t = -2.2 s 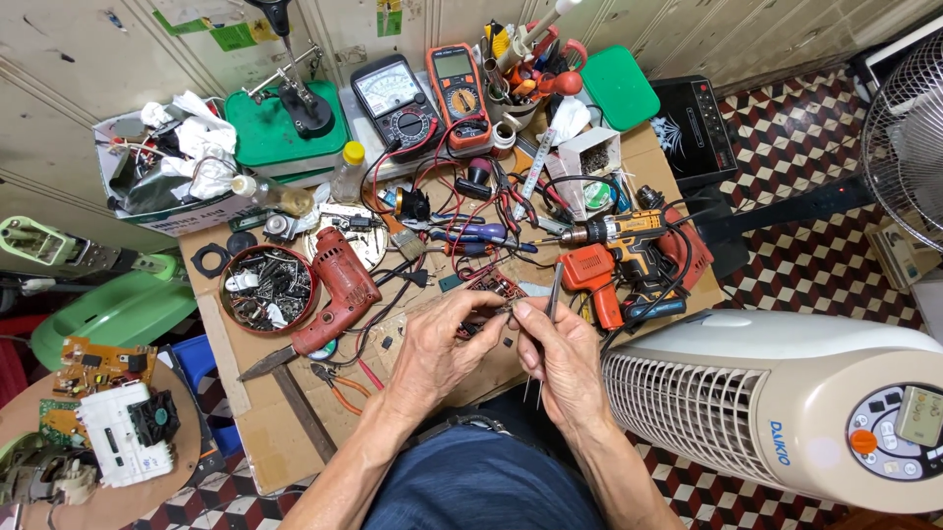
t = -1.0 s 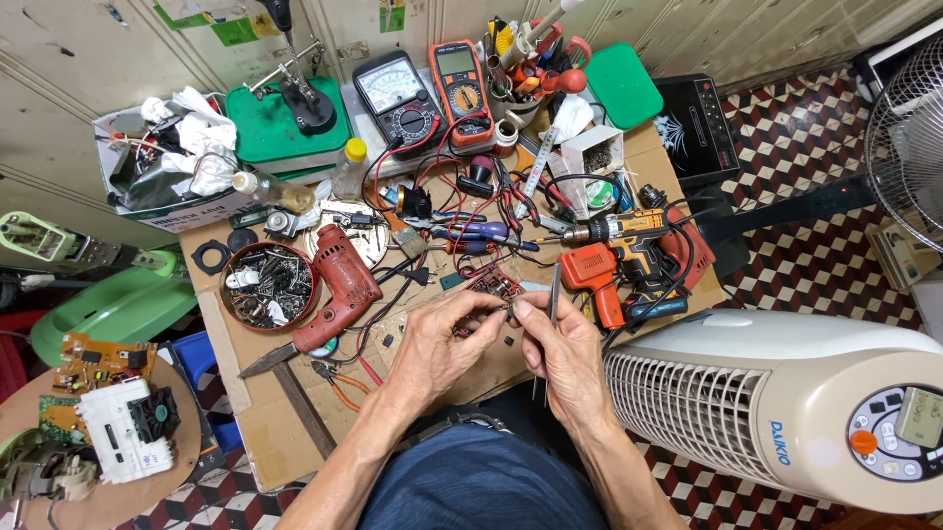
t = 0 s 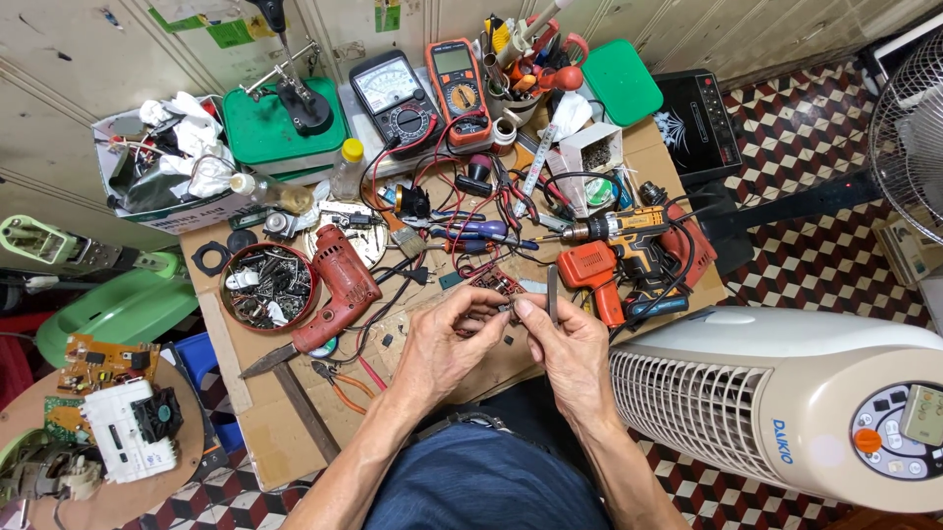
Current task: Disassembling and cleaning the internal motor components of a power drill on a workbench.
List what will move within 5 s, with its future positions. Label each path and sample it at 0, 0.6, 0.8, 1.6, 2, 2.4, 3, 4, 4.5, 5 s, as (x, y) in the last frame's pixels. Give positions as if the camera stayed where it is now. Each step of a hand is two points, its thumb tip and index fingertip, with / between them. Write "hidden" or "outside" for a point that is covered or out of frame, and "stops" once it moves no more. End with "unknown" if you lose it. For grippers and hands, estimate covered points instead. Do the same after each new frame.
metal tweezers: (553, 305) (553, 304) (553, 303) (556, 298) (543, 298) (533, 306) (536, 309) (548, 305) (544, 305) (536, 313)
left hand: (505, 320)/(504, 301) (501, 317)/(504, 303) (501, 317)/(505, 303) (494, 304)/(510, 305) (491, 300)/(505, 306) (497, 301)/(503, 305) (494, 301)/(504, 309) (494, 301)/(507, 308) (491, 300)/(502, 302) (498, 310)/(503, 303)

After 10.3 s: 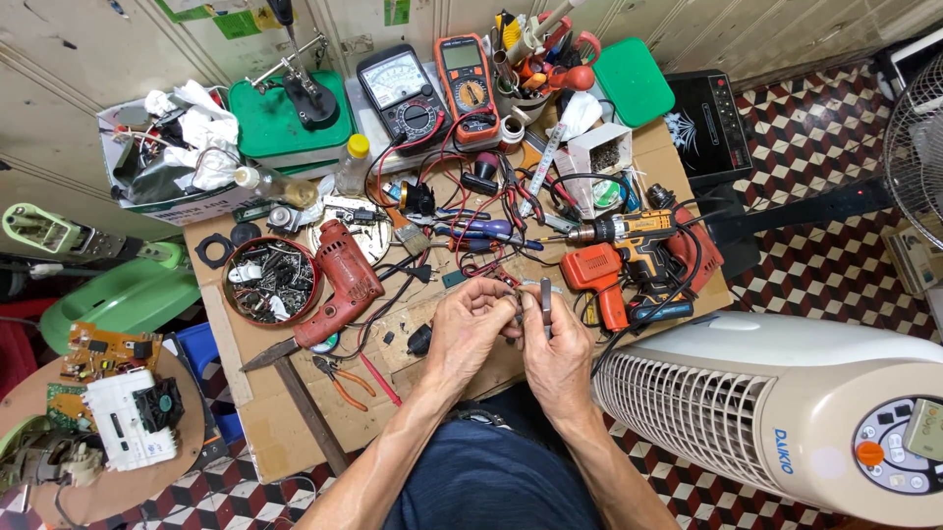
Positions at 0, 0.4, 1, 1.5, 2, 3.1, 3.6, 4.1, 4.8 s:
metal tweezers: (547, 308) (538, 311) (545, 315) (549, 323) (555, 314) (572, 318) (569, 320) stops
small dark motor component: (517, 300) (513, 300) (512, 302) (516, 302) (518, 300) (529, 305) (526, 310) (531, 315) (531, 320)
left hand: (512, 301)/(514, 297) (507, 299)/(511, 298) (519, 311)/(510, 300) (520, 309)/(512, 303) (515, 310)/(510, 293) (522, 326)/(518, 298) stops
right hand: (525, 300)/(523, 290) (523, 306)/(525, 288) (522, 313)/(527, 294) (525, 314)/(532, 297) (530, 312)/(529, 289) (542, 315)/(535, 297) (542, 317)/(531, 303) (544, 317)/(534, 310) (549, 315)/(539, 311)

